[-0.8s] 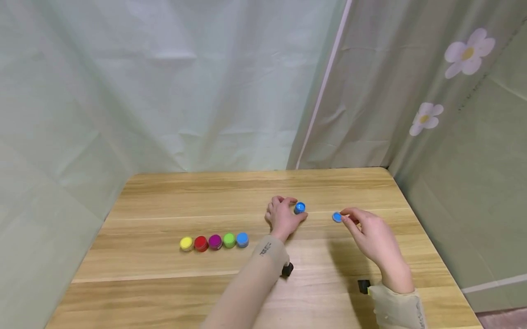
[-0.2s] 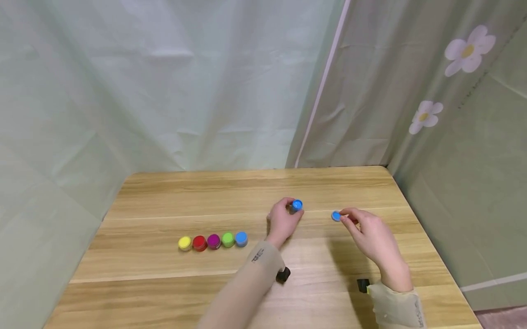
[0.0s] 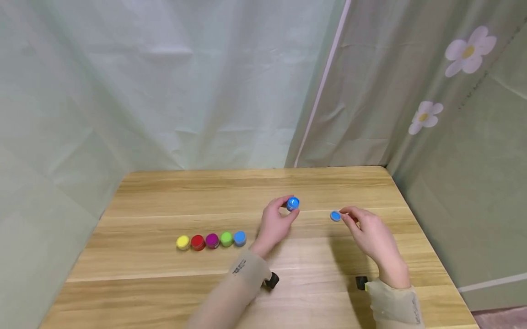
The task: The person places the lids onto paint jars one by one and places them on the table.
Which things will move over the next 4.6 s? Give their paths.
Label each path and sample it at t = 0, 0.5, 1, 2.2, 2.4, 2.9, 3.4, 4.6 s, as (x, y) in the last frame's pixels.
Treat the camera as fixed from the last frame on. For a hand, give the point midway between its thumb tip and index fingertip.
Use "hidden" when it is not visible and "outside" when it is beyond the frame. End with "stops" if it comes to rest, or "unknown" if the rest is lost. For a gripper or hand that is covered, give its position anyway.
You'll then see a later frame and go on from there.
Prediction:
small blue paint jar: (293, 204) (273, 209) (270, 205) (270, 206) (271, 206) (274, 211) stops
round blue jar lid: (335, 216) (335, 216) (334, 216) (326, 198) (311, 202) (294, 205) (286, 209) (285, 212)
left hand: (287, 204) (268, 210) (263, 204) (261, 204) (262, 205) (266, 209) (266, 210) (269, 213)
right hand: (332, 215) (322, 210) (321, 215) (311, 197) (299, 203) (279, 206) stops

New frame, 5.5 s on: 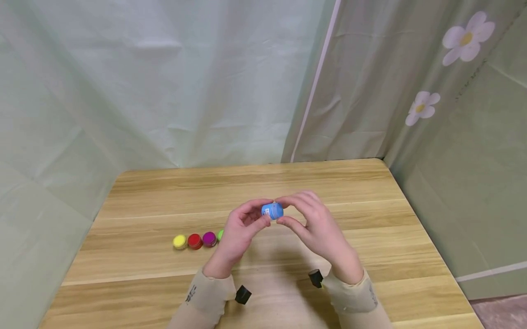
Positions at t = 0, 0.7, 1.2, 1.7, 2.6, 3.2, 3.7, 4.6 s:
small blue paint jar: (270, 211) (269, 211) (269, 211) (271, 213) (270, 213) (272, 215) (270, 213) (254, 227)
round blue jar lid: (278, 211) (277, 210) (277, 211) (280, 212) (278, 212) (280, 214) (278, 211) (255, 223)
left hand: (263, 210) (262, 209) (262, 210) (264, 214) (263, 213) (265, 216) (264, 215) (249, 228)
right hand: (268, 214) (268, 210) (267, 213) (270, 216) (268, 216) (268, 217) (269, 212) (282, 200)

